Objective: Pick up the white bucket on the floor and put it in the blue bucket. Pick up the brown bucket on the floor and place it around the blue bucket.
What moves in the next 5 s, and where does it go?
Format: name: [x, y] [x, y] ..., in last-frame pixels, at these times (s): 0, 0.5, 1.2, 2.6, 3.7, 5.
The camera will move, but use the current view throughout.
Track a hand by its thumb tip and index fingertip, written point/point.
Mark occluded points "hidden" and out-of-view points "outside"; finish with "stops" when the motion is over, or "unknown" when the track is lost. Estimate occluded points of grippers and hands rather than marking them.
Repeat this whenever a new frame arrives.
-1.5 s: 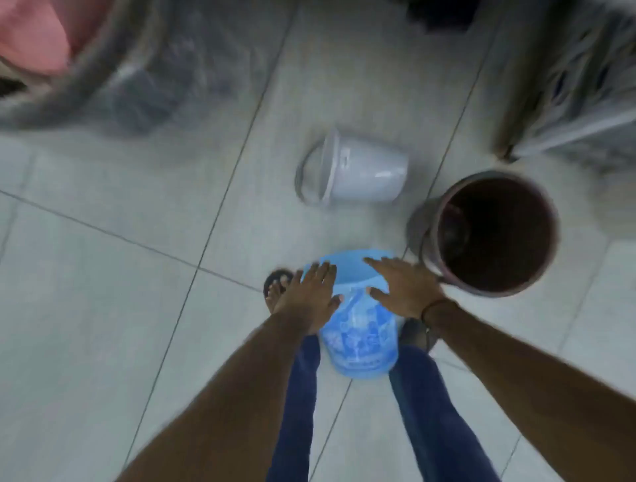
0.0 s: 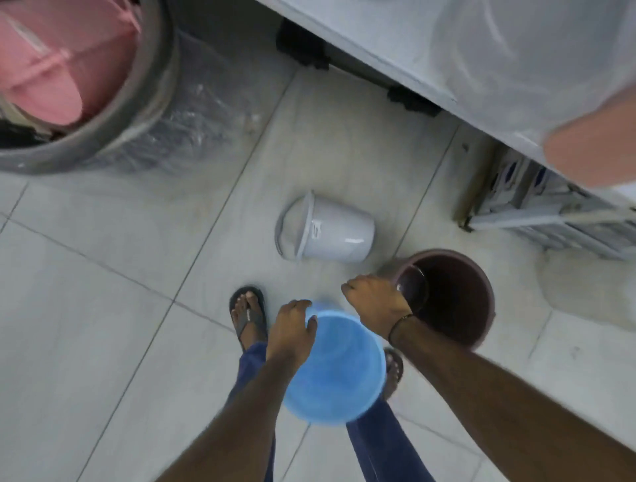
blue plastic bucket: [334, 364] [331, 360] [331, 360] [331, 360] [391, 422] [433, 326]
small white bucket: [332, 230] [320, 230] [301, 239] [333, 369] [399, 421] [440, 328]
dark brown bucket: [442, 298] [442, 298] [442, 298] [442, 298] [442, 298] [437, 334]
left hand: [310, 308]/[305, 291] [300, 248]/[301, 243] [270, 279]/[278, 276] [313, 407]/[315, 398] [379, 385]/[362, 325] [425, 317]/[394, 318]
right hand: [361, 289]/[346, 280] [316, 208]/[314, 211] [329, 270]/[325, 272] [363, 412]/[358, 395] [487, 438]/[493, 413] [483, 321]/[490, 324]

